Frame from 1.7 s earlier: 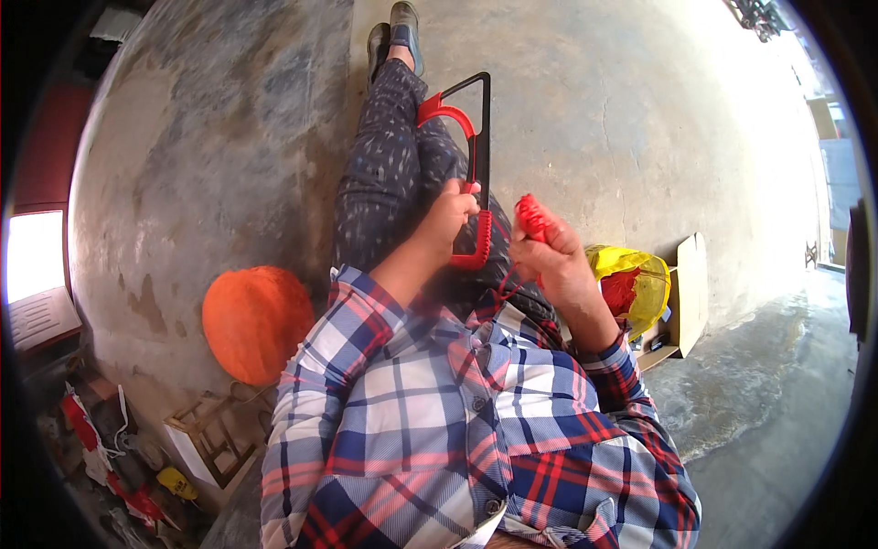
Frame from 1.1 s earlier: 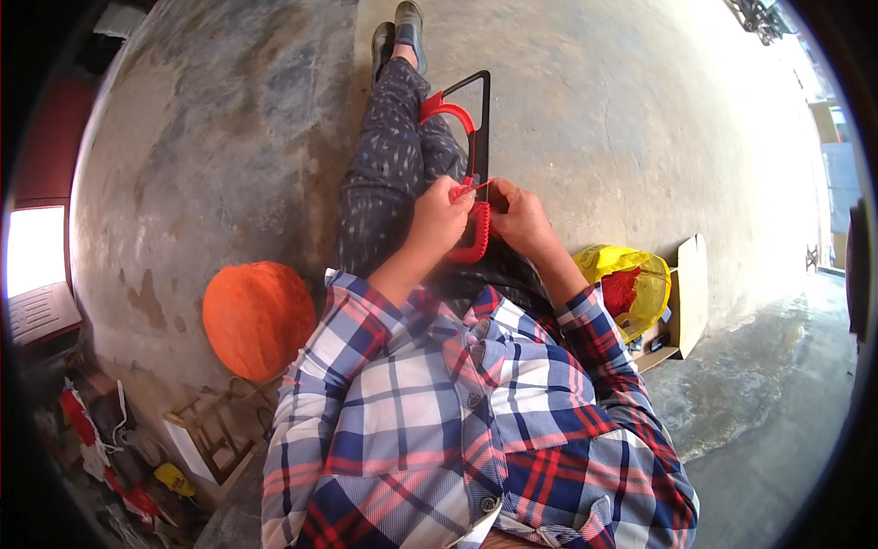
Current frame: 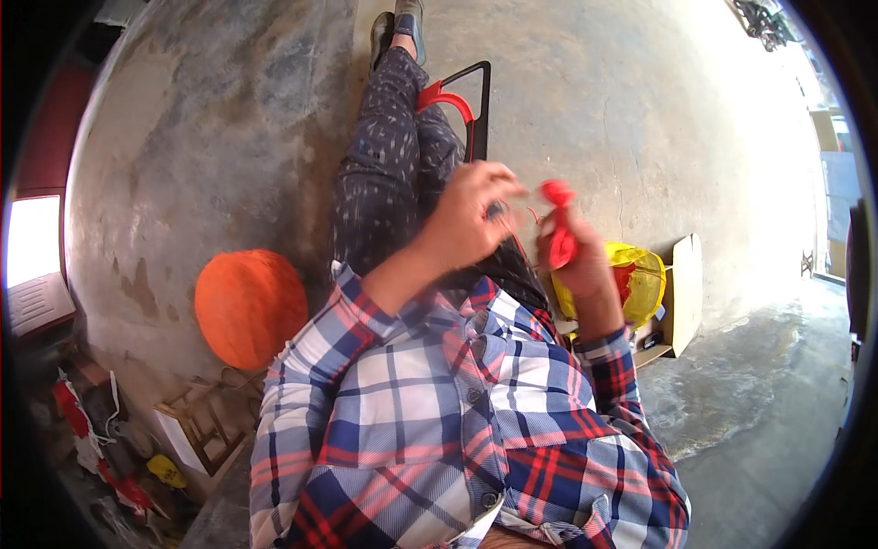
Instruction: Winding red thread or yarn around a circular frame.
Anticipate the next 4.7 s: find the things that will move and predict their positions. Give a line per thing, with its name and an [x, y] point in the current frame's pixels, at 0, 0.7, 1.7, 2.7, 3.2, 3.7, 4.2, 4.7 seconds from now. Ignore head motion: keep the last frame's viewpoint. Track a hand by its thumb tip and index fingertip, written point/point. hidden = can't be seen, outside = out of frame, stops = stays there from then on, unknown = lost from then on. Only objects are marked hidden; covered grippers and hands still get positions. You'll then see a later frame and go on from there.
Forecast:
bundle of red cord: [560, 222] [478, 198] [540, 220] [737, 210] [518, 205] [424, 171] [441, 175] [441, 173]
left hand: [512, 216]/[516, 188] [467, 189]/[469, 173] [452, 150]/[448, 152] [471, 165]/[465, 159] [497, 190]/[495, 181] [430, 175]/[434, 171] [454, 178]/[458, 178] [455, 178]/[460, 178]
right hand: [572, 209]/[551, 217] [483, 198]/[475, 192] [561, 221]/[565, 214] [744, 239]/[733, 246] [535, 216]/[529, 225] [481, 181]/[484, 192] [471, 224]/[489, 236] [474, 197]/[477, 214]

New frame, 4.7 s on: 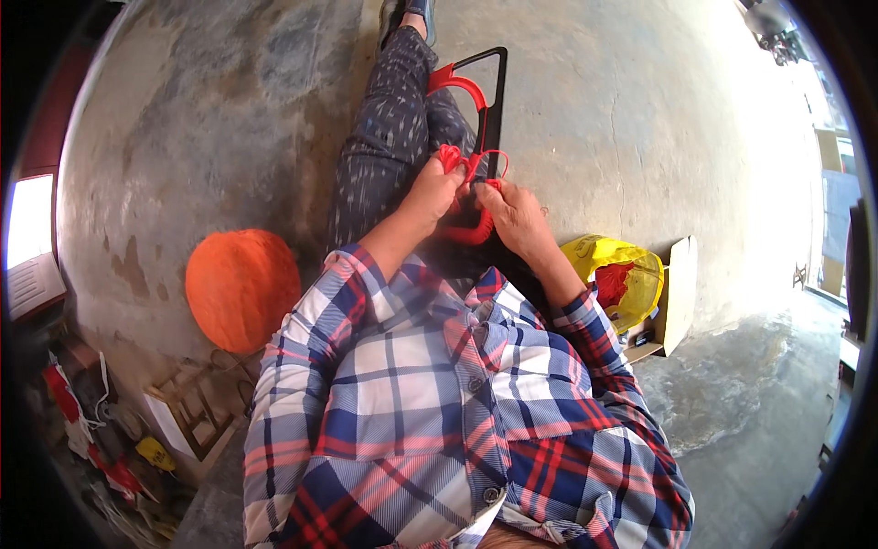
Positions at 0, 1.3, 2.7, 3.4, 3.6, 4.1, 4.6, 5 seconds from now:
black metal frame partly wrapped in red cord: [486, 143] [488, 144] [490, 142] [525, 127] [525, 127] [494, 140] [490, 142] [487, 143]
bundle of red cord: [450, 159] [668, 341] [688, 169] [503, 166] [468, 171] [544, 155] [755, 302] [508, 202]
left hand: [464, 165]/[469, 166] [479, 171]/[484, 162] [480, 149]/[476, 147] [497, 158]/[506, 146] [462, 162]/[468, 154] [472, 167]/[474, 151] [470, 166]/[464, 144] [464, 163]/[449, 170]
right hand: [484, 185]/[485, 203] [714, 348]/[675, 309] [692, 177]/[673, 177] [541, 181]/[514, 195] [550, 154]/[536, 152] [558, 145]/[547, 129] [759, 311]/[756, 251] [513, 207]/[507, 197]

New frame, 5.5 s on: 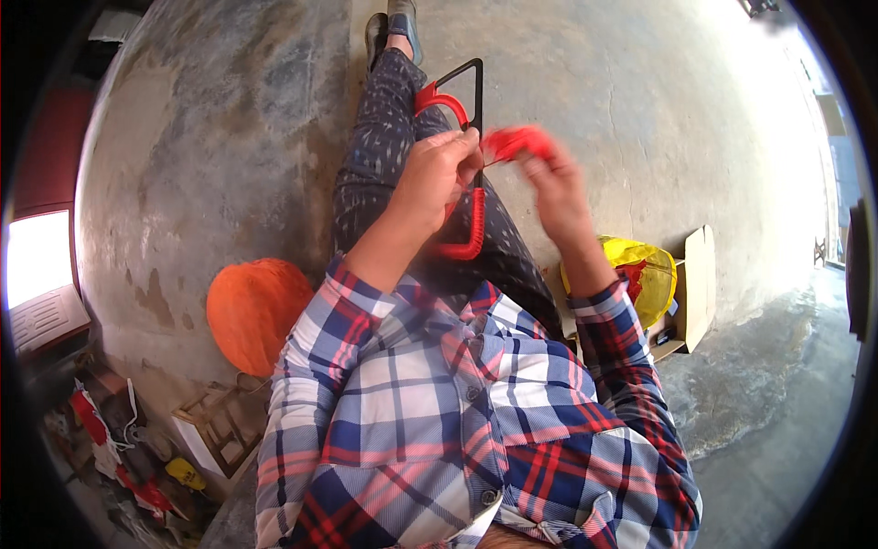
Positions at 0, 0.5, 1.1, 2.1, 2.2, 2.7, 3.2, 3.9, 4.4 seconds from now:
bundle of red cord: [519, 143] [743, 217] [446, 178] [701, 270] [725, 273] [466, 178] [586, 121] [528, 209] [473, 194]
left hand: [478, 131]/[477, 154] [472, 177]/[469, 169] [441, 172]/[447, 160] [468, 181]/[471, 170] [468, 172]/[463, 150] [463, 184]/[447, 191] [473, 152]/[469, 152] [521, 216]/[528, 193] [463, 190]/[464, 177]
right hand: [518, 152]/[510, 133] [735, 220]/[720, 216] [542, 158]/[526, 168] [729, 292]/[694, 274] [747, 292]/[712, 264] [482, 203]/[479, 197] [596, 112]/[580, 106] [539, 194]/[516, 219] [479, 192]/[476, 196]

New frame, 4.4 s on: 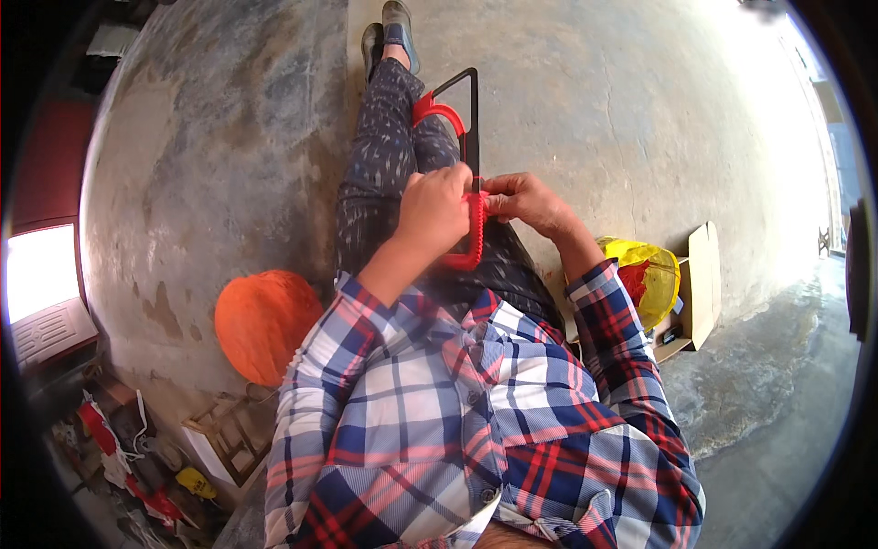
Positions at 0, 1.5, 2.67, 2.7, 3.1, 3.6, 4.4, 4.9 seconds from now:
black metal frame partly wrapped in red cord: [469, 159] [471, 158] [472, 160] [473, 161] [462, 160] [469, 143] [471, 163] [469, 139]
bundle of red cord: [476, 202] [570, 159] [578, 119] [607, 110] [720, 192] [467, 176] [613, 153] [721, 243]
left hand: [466, 198]/[466, 186] [477, 192]/[467, 160] [470, 147]/[472, 151] [470, 149]/[472, 153] [459, 183]/[462, 164] [458, 172]/[477, 163] [467, 188]/[472, 179] [480, 186]/[488, 147]
right hand: [481, 200]/[479, 204] [584, 171]/[573, 158] [552, 139]/[542, 133] [586, 124]/[571, 124] [709, 204]/[696, 207] [509, 209]/[494, 216] [632, 134]/[619, 138] [734, 274]/[715, 199]

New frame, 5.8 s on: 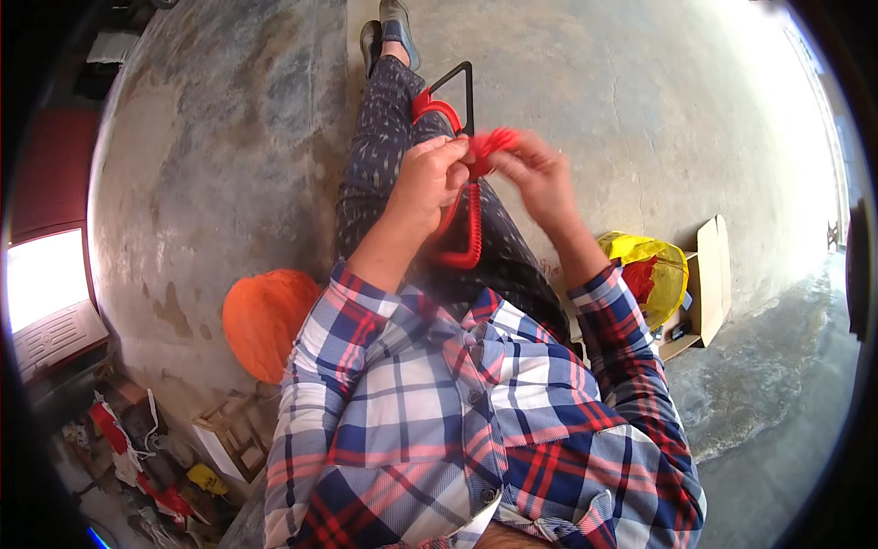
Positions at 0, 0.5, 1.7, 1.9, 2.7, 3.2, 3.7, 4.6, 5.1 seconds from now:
bundle of red cord: [491, 145] [662, 195] [584, 151] [666, 155] [573, 180] [467, 189] [613, 119] [548, 190] [489, 179]
left hand: [462, 145]/[465, 153] [464, 168]/[465, 171] [453, 174]/[450, 159] [470, 186]/[478, 182] [463, 172]/[460, 148] [468, 189]/[459, 194] [464, 152]/[457, 134] [471, 179]/[474, 182] [471, 176]/[477, 185]
right hand: [493, 155]/[492, 140] [671, 185]/[656, 181] [601, 144]/[592, 140] [671, 156]/[668, 152] [580, 194]/[557, 173] [477, 210]/[473, 195] [615, 113]/[605, 110] [538, 180]/[534, 190] [474, 197]/[478, 215]

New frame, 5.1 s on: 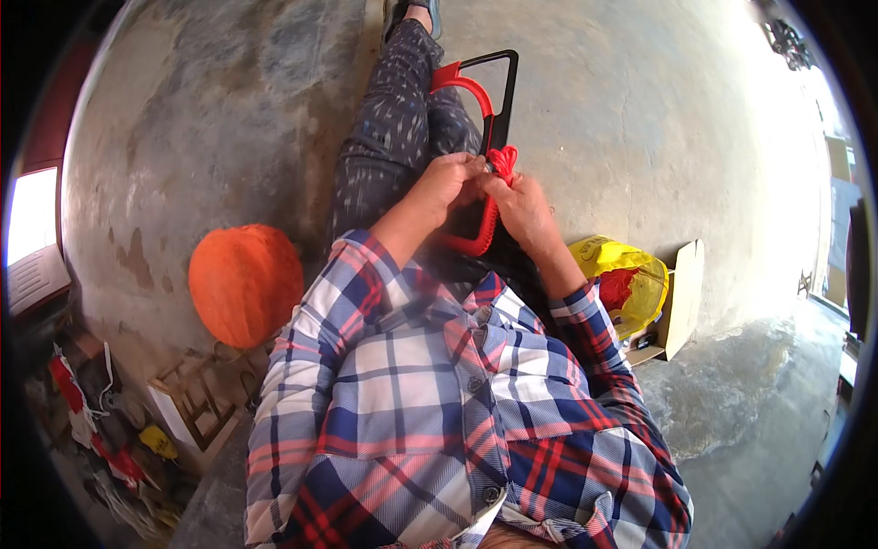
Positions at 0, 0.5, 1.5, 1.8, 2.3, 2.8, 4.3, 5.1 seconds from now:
bundle of red cord: [502, 165] [542, 193] [640, 177] [665, 275] [514, 199] [508, 193] [516, 158] [591, 186]
left hand: [484, 158]/[488, 169] [533, 189]/[541, 169] [485, 169]/[489, 164] [480, 166]/[484, 159] [455, 151]/[446, 151] [466, 132]/[472, 133] [486, 160]/[489, 147] [472, 155]/[476, 156]
right hand: [485, 180]/[484, 198] [547, 176]/[517, 206] [657, 141]/[644, 156] [689, 287]/[652, 228] [524, 202]/[518, 191] [507, 173]/[512, 165] [515, 172]/[506, 173] [599, 170]/[568, 183]

